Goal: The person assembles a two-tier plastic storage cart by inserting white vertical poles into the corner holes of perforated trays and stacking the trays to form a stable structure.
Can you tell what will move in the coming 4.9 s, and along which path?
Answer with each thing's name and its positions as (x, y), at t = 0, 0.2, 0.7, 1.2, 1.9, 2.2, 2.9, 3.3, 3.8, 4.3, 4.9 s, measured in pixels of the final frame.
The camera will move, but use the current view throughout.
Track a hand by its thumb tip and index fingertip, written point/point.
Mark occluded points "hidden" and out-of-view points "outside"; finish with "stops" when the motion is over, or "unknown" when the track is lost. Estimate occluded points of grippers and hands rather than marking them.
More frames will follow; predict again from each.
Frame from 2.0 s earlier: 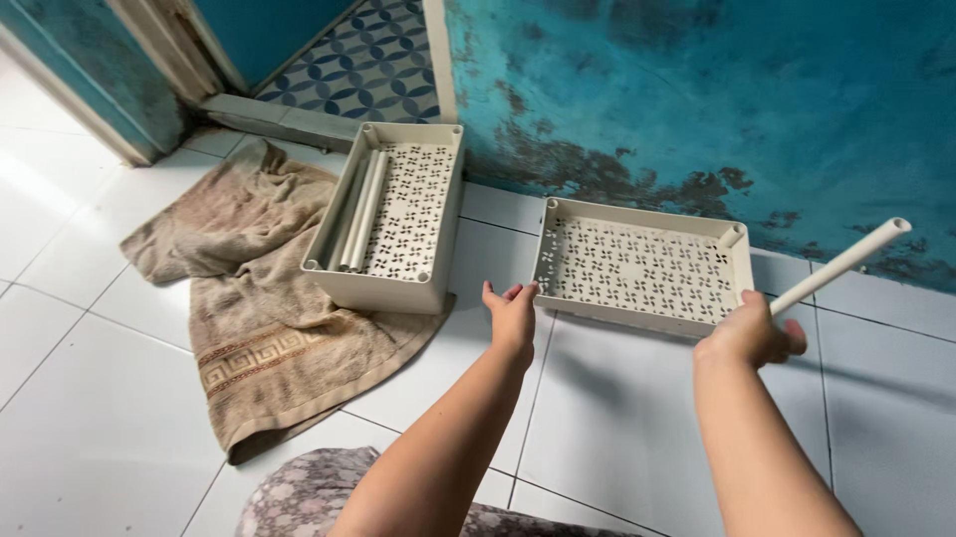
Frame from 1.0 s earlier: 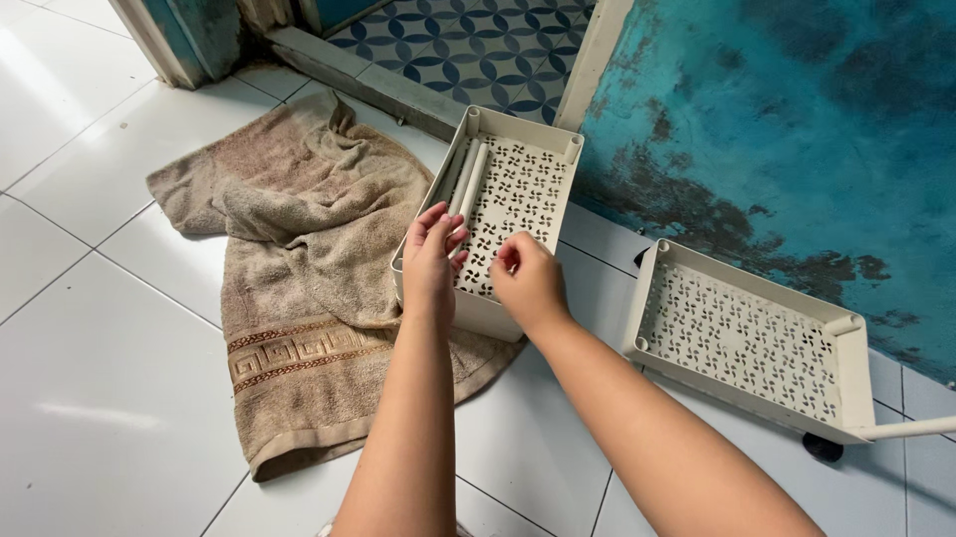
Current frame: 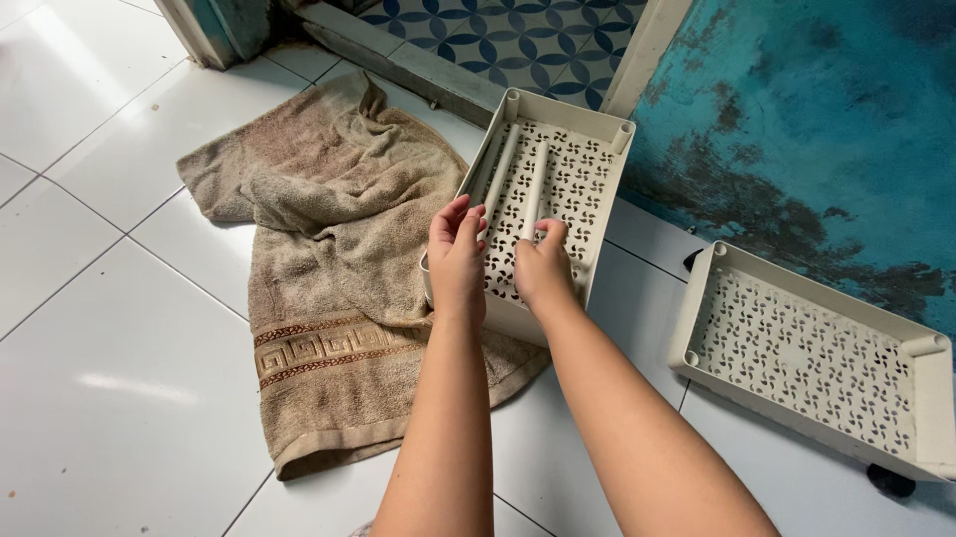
white plastic pole: (533, 201) (537, 187) (722, 157) outside (837, 333) (841, 331) (813, 299) (809, 309) (789, 309) (783, 298) (767, 302)
left hand: (474, 211)/(468, 196) (489, 207)/(483, 189) (657, 259)/(664, 213) (718, 363)/(699, 310) (665, 344)/(678, 349) (672, 344)/(679, 345) (673, 353)/(669, 347) (670, 352)/(668, 348) stops
right hand: (524, 244)/(540, 229) (529, 242)/(545, 215) (699, 273)/(699, 250) outside/(927, 353) (788, 305)/(794, 341) (792, 305)/(795, 342) (762, 289)/(766, 324) (755, 289)/(760, 324) (741, 289)/(745, 324) (726, 292)/(730, 318) (723, 283)/(715, 319)

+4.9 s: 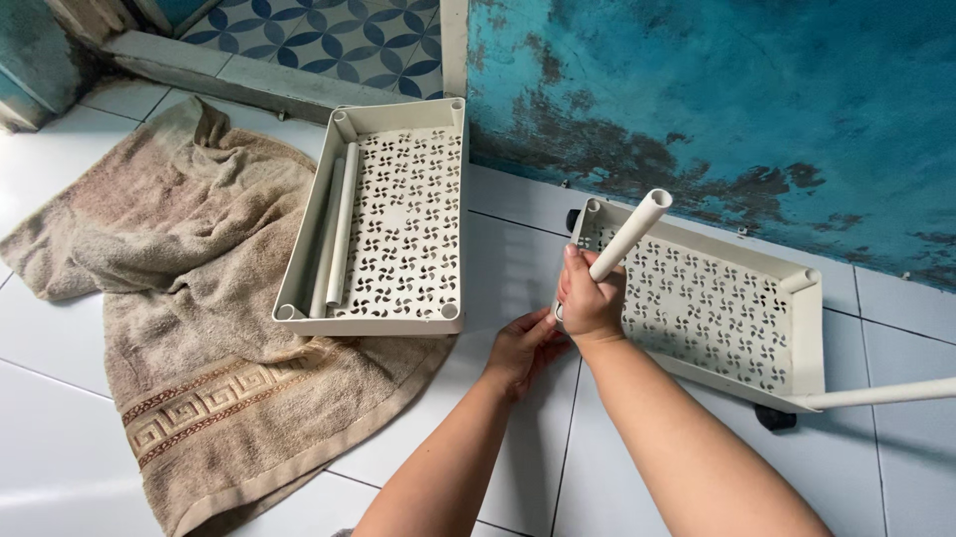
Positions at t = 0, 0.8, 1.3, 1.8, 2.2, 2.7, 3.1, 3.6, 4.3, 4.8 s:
white plastic pole: (887, 394) (887, 394) (887, 394) (887, 394) (887, 394) (887, 394) (887, 394) (887, 394) (887, 394) (942, 427)
white plastic pole: (609, 257) (606, 274) (574, 322) stops
white plastic pole: (342, 224) (342, 224) (342, 224) (342, 224) (342, 224) (347, 219) (364, 209) (506, 43) (921, 339) (741, 302)
left hand: (549, 318)/(557, 314) (560, 323)/(566, 318) (525, 324)/(531, 309) (338, 242)/(333, 229) (289, 237)/(296, 225) (276, 239)/(287, 230) (264, 240)/(268, 214) (475, 293)/(458, 248) (873, 354)/(846, 308) (794, 341)/(779, 344)
right hand: (568, 247)/(569, 285) (558, 276)/(582, 272) (595, 296)/(674, 263) (399, 316)/(404, 306) (338, 276)/(353, 261) (344, 296)/(368, 287) (374, 239)/(382, 230) (675, 144)/(631, 129) outside outside/(945, 372)

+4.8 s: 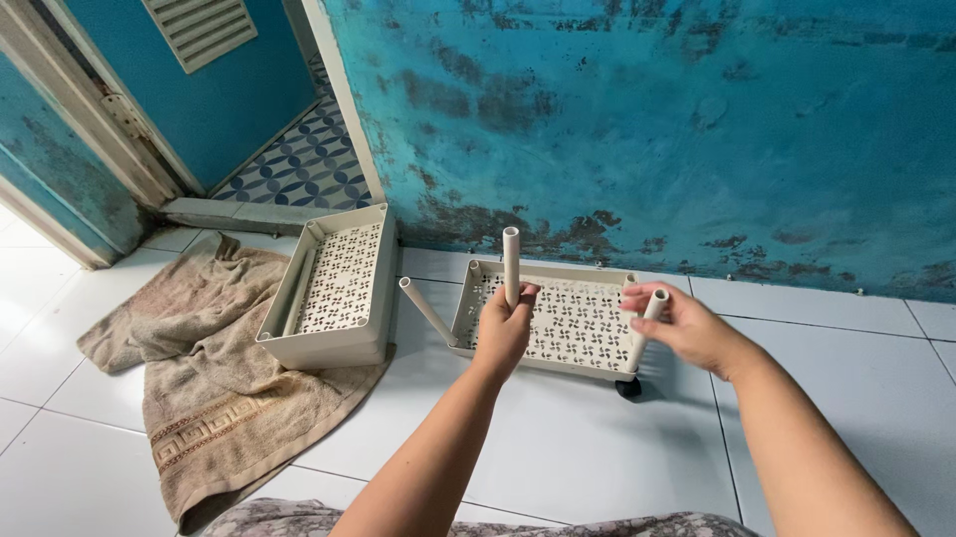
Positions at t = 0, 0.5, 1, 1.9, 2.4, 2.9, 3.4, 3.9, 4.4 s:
perforated tray with black wheels: (553, 321) (502, 293) (537, 336) (535, 295) (541, 280) (533, 269) stops
white plastic pole: (645, 331) (578, 337) (471, 282) (434, 206) (460, 181) stops
white plastic pole: (511, 276) (516, 306) (462, 305) (448, 199) (455, 259) (562, 290) (676, 266) (670, 277) (643, 261)
left hand: (533, 289)/(536, 296) (552, 332)/(529, 329) (462, 320)/(457, 309) (446, 219)/(442, 208) (457, 270)/(453, 274) (550, 315)/(548, 299) (545, 317)/(518, 275) (545, 316)/(517, 290) (546, 315)/(518, 288)
right hand: (636, 319)/(627, 295) (569, 310)/(580, 310) (449, 295)/(466, 292) (531, 337)/(531, 333) (521, 319)/(521, 313) (537, 291)/(536, 287) (675, 235)/(679, 253) (660, 256)/(670, 274) (630, 249)/(633, 260)

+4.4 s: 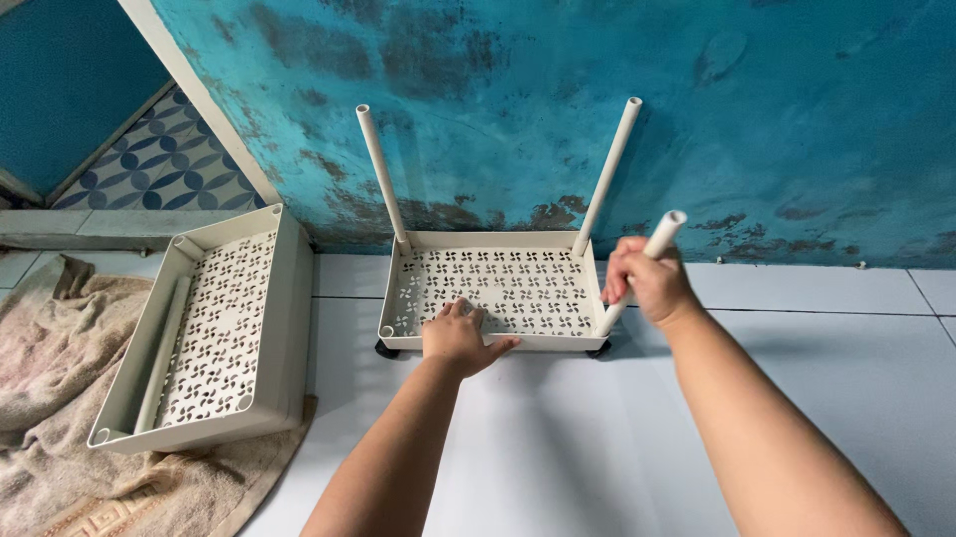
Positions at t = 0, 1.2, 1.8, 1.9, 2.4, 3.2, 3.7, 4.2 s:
white plastic pole: (638, 274) (637, 270) (637, 263) (638, 266) (622, 299) stops
white plastic pole: (163, 354) (163, 354) (163, 354) (163, 354) (163, 354) (163, 354) (171, 356) (181, 346)
left hand: (517, 344)/(478, 307) (519, 344)/(479, 310) (518, 347)/(478, 308) (512, 347)/(480, 307) (371, 324)/(366, 307) (74, 411)/(77, 401) (85, 400)/(96, 387) (89, 393)/(102, 380)
right hand: (621, 262)/(627, 278) (610, 251)/(614, 278) (618, 245)/(612, 270) (621, 244)/(613, 264) (566, 313)/(624, 322) (213, 380)/(223, 373) (156, 430)/(186, 389) (184, 418)/(218, 407)

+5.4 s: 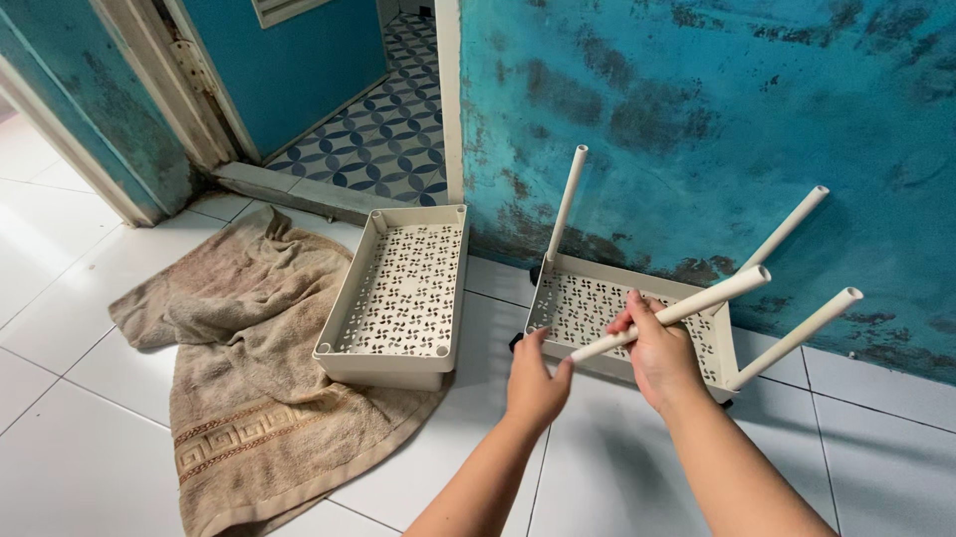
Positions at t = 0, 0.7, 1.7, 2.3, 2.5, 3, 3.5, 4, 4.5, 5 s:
perforated tray with black wheels: (620, 324) (644, 330) (635, 330) (644, 337) (642, 336) (643, 333) (638, 330) stops
white plastic pole: (668, 316) (592, 300) (550, 286) (552, 285) (550, 286) (552, 283) (551, 285) (548, 292) stops
perforated tray without wheels: (405, 286) (405, 286) (405, 286) (405, 286) (405, 286) (405, 286) (405, 286) (405, 286) (407, 290) (359, 280)
left hand: (567, 360)/(544, 329) (552, 344)/(528, 323) (552, 348)/(530, 328) (553, 349)/(531, 330) (553, 350)/(531, 333) (560, 349)/(537, 337) (550, 357)/(518, 327) (422, 303)/(429, 292) (370, 347)/(327, 358) (318, 323)/(258, 339)
right hand: (636, 295)/(626, 317) (561, 294)/(570, 315) (528, 284)/(529, 305) (529, 284)/(519, 301) (523, 287)/(531, 309) (536, 281)/(533, 301) (533, 280)/(532, 297) (499, 318)/(519, 308) (443, 345)/(448, 341) (400, 338)/(397, 336)

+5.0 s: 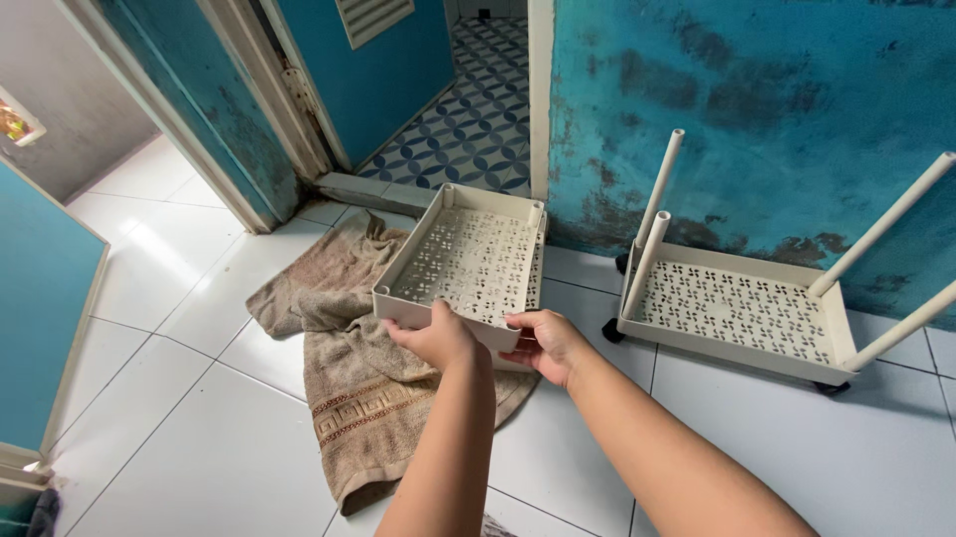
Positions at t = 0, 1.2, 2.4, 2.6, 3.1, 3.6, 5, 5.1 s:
perforated tray without wheels: (466, 264) (889, 123) (900, 160) (865, 163) (827, 184) (824, 181) (831, 181) (832, 181)
left hand: (440, 300)/(386, 316) (697, 117)/(644, 101) (711, 144)/(707, 130) (696, 151)/(691, 136) (675, 165)/(670, 176) (670, 166)/(684, 210) (677, 167)/(688, 221) (677, 168)/(686, 222)
right hand: (509, 315)/(503, 314) outside outside outside outside outside stops

